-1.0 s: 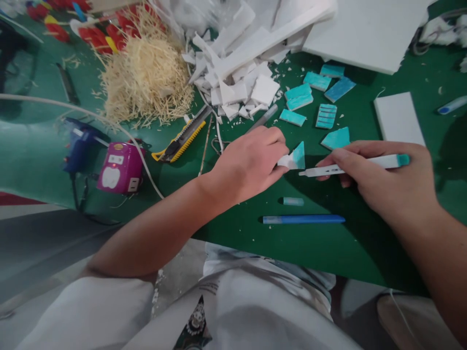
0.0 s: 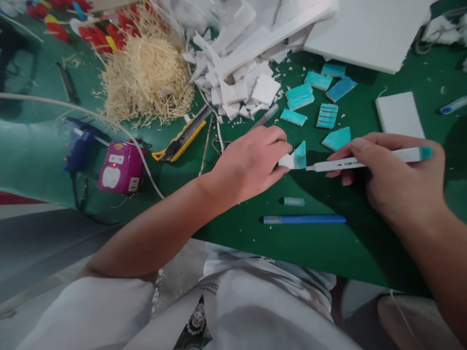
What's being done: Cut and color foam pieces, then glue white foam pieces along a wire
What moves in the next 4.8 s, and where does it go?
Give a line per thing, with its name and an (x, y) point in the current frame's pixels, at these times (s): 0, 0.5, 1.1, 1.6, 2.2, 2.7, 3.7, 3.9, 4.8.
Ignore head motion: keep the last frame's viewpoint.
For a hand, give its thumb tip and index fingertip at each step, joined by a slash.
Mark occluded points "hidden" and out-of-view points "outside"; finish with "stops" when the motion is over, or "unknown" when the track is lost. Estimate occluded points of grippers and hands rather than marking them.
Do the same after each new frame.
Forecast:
white marker with teal end: (369, 160) (358, 157) (352, 156) (353, 162) (352, 159) (354, 159) (364, 167) (358, 159) (347, 159)
left hand: (281, 162)/(285, 154) (278, 164)/(292, 136) (279, 160)/(290, 136) (276, 159)/(288, 137) (280, 162)/(292, 143) stops
right hand: (337, 145)/(333, 160) (330, 144)/(326, 154) (322, 145)/(320, 151) (325, 146)/(320, 159) (327, 146)/(320, 159) (329, 146)/(322, 160) (333, 145)/(327, 163) (329, 142)/(323, 154) (324, 145)/(317, 157)

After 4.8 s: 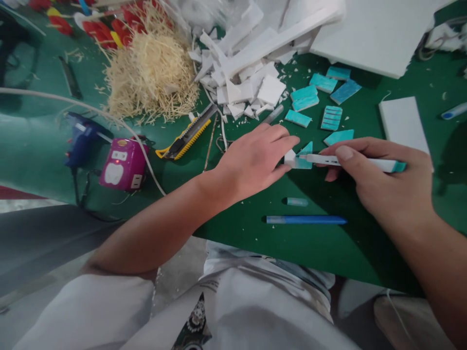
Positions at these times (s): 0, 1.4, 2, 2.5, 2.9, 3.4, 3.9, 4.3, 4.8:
white marker with teal end: (352, 161) (372, 163) (377, 159) (378, 160) (366, 160) (360, 165) (355, 157) (358, 158) (359, 159)
notched white and teal foam piece: (298, 158) (293, 157) (292, 150) (299, 150) (295, 155) stops
left hand: (284, 162)/(295, 144) (280, 161)/(298, 134) (278, 162)/(308, 131) (285, 164)/(303, 131) (278, 163)/(300, 129) (280, 167)/(307, 136) (281, 166)/(305, 138) stops
right hand: (330, 147)/(323, 159) (347, 145)/(337, 158) (357, 139)/(340, 151) (356, 139)/(339, 150) (339, 141)/(331, 151) (331, 148)/(324, 158) (333, 143)/(325, 153) (334, 143)/(328, 155) (335, 141)/(329, 156)

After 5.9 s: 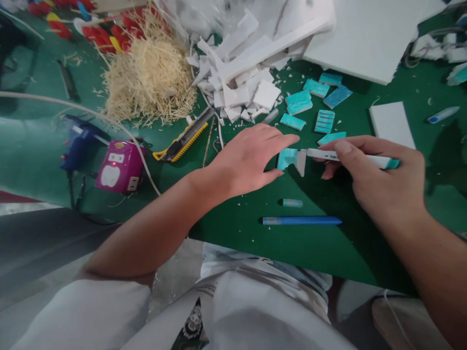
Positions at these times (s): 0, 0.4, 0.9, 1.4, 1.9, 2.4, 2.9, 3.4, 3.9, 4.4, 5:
white marker with teal end: (350, 157) (354, 164) (366, 159) (366, 156) (359, 165) (370, 157) (362, 160) (360, 165) (361, 163) (368, 157) (362, 157)
right hand: (330, 143)/(322, 156) (333, 143)/(323, 157) (341, 141)/(330, 156) (347, 140)/(332, 152) (333, 145)/(327, 158) (348, 145)/(337, 154) (342, 140)/(330, 155) (336, 146)/(328, 159) (337, 144)/(328, 156) (348, 141)/(334, 153) (342, 136)/(329, 152)

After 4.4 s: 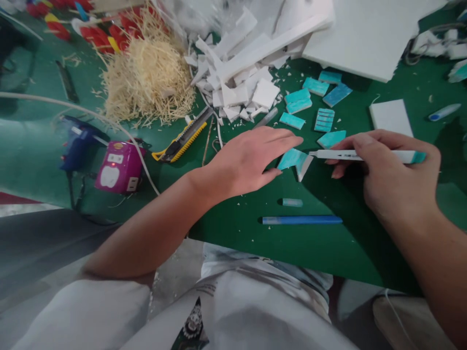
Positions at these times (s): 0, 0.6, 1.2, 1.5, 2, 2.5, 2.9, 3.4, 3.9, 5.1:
white marker with teal end: (367, 156) (361, 155) (359, 161) (360, 155) (368, 157) (357, 154) (361, 162) (362, 166) (360, 169) (364, 159)
right hand: (347, 139)/(333, 151) (340, 134)/(328, 150) (333, 143)/(325, 155) (337, 140)/(325, 151) (344, 139)/(332, 151) (336, 141)/(326, 151) (335, 142)/(332, 156) (337, 146)/(330, 160) (333, 149)/(329, 163) (339, 141)/(331, 154)

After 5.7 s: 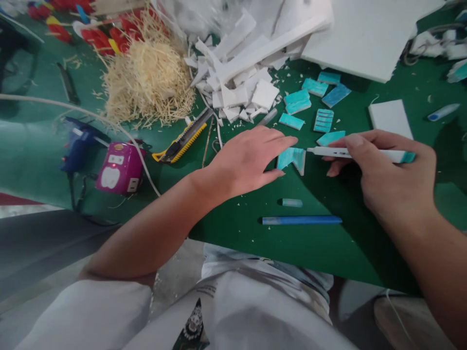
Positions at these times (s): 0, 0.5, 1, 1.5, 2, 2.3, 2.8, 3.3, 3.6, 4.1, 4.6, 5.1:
white marker with teal end: (361, 154) (365, 156) (365, 154) (365, 162) (363, 163) (361, 168) (365, 168) (370, 162) (370, 162) (360, 156) (356, 156) (355, 158)
right hand: (340, 139)/(332, 152) (342, 137)/(333, 151) (344, 138)/(334, 152) (342, 144)/(333, 158) (341, 146)/(330, 159) (338, 148)/(329, 164) (339, 150)/(330, 164) (346, 146)/(337, 159) (348, 145)/(336, 158) (336, 140)/(326, 149) (334, 142)/(325, 152) (333, 142)/(325, 153)

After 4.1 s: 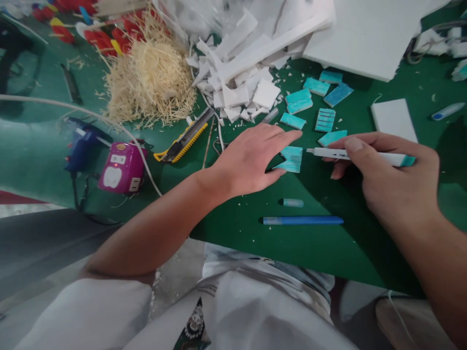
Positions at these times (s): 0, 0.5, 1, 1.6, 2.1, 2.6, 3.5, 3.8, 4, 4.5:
white marker with teal end: (361, 156) (357, 156) (357, 157) (354, 155) (360, 159) (362, 167) (354, 160) stops
right hand: (337, 139)/(327, 149) (336, 141)/(326, 151) (335, 142)/(326, 153) (332, 144)/(324, 153) (336, 146)/(329, 157) (335, 148)/(332, 163) (329, 145)/(321, 155) stops

